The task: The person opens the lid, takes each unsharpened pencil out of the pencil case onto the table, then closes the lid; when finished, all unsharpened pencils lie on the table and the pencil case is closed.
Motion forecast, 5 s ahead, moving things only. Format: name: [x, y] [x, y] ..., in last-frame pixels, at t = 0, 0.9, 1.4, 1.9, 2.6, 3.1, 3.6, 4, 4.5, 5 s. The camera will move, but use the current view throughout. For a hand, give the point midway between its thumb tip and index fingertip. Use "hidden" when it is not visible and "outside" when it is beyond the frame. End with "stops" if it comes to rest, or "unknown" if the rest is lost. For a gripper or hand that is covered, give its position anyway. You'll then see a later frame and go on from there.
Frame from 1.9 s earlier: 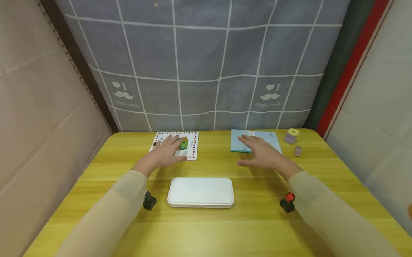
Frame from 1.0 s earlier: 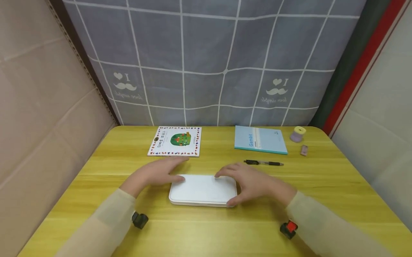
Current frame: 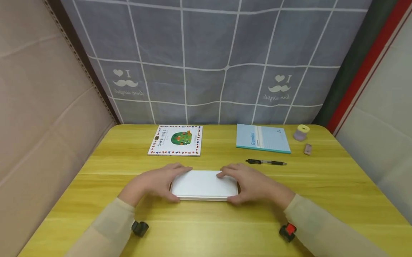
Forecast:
white plastic pencil case: [205, 186] [205, 185] [205, 185] [204, 184] [205, 181] [205, 175] [202, 170] stops
left hand: [185, 185] [185, 185] [185, 185] [186, 185] [181, 177] [176, 171] stops
right hand: [221, 190] [221, 190] [221, 190] [223, 184] [229, 165] [233, 152] [232, 151] [217, 174] [215, 179] [216, 179]

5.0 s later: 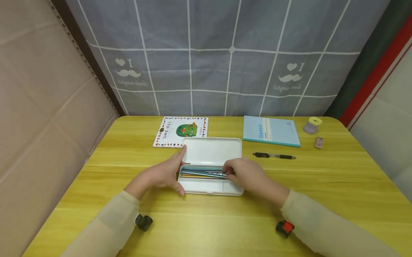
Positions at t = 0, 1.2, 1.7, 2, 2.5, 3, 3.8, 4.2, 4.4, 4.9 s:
dark blue striped pencil: [209, 172] [247, 165] [270, 165] [276, 167] stops
right hand: [226, 178] [264, 165] [286, 165] [291, 167] [292, 168] [291, 169] [254, 164] [227, 173] [224, 178] [223, 178]

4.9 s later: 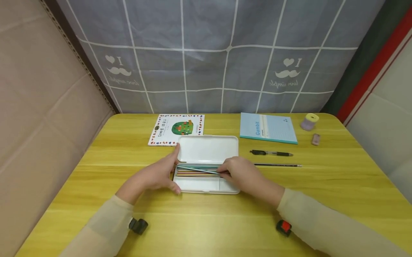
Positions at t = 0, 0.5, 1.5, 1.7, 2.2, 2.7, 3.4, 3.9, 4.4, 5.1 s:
green striped pencil: [205, 171] [207, 168] [220, 165] [230, 164] [247, 165] [261, 169] [273, 169] stops
right hand: [218, 176] [220, 173] [238, 166] [247, 166] [262, 167] [279, 171] [290, 171] [291, 173] [290, 172] [282, 164]

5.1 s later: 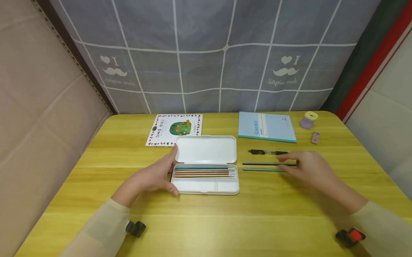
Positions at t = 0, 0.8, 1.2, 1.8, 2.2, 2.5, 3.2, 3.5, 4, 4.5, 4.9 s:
black striped pencil: hidden hidden [204, 171] [204, 170] [204, 169] [211, 166] [225, 170] [238, 171] [261, 172] [274, 174] [274, 175]
right hand: [280, 164] [237, 167] [225, 170] [222, 173] [224, 173] [230, 170] [247, 171] [259, 172] [285, 174] [299, 176] [298, 179]

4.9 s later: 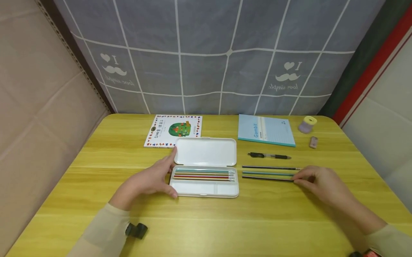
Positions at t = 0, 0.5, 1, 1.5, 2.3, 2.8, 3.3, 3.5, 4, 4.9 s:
red striped pencil: [204, 176] [204, 176] [204, 176] [204, 176] [204, 176] [203, 175] [204, 176] [208, 175] [229, 169] [260, 180]
right hand: [297, 183] [297, 180] [278, 166] [240, 171] [225, 176] [223, 179] [224, 177] [231, 174] [250, 170] [282, 181]

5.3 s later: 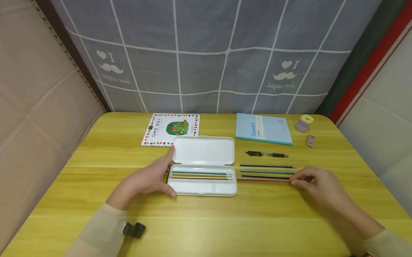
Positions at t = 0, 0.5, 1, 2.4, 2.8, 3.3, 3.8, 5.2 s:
green striped pencil: [202, 173] [202, 173] [202, 173] [202, 173] [202, 173] [202, 174] [203, 175] [258, 179]
right hand: [293, 183] [296, 185] [296, 187] [230, 174] [217, 176] [216, 177] [216, 177] [274, 185]

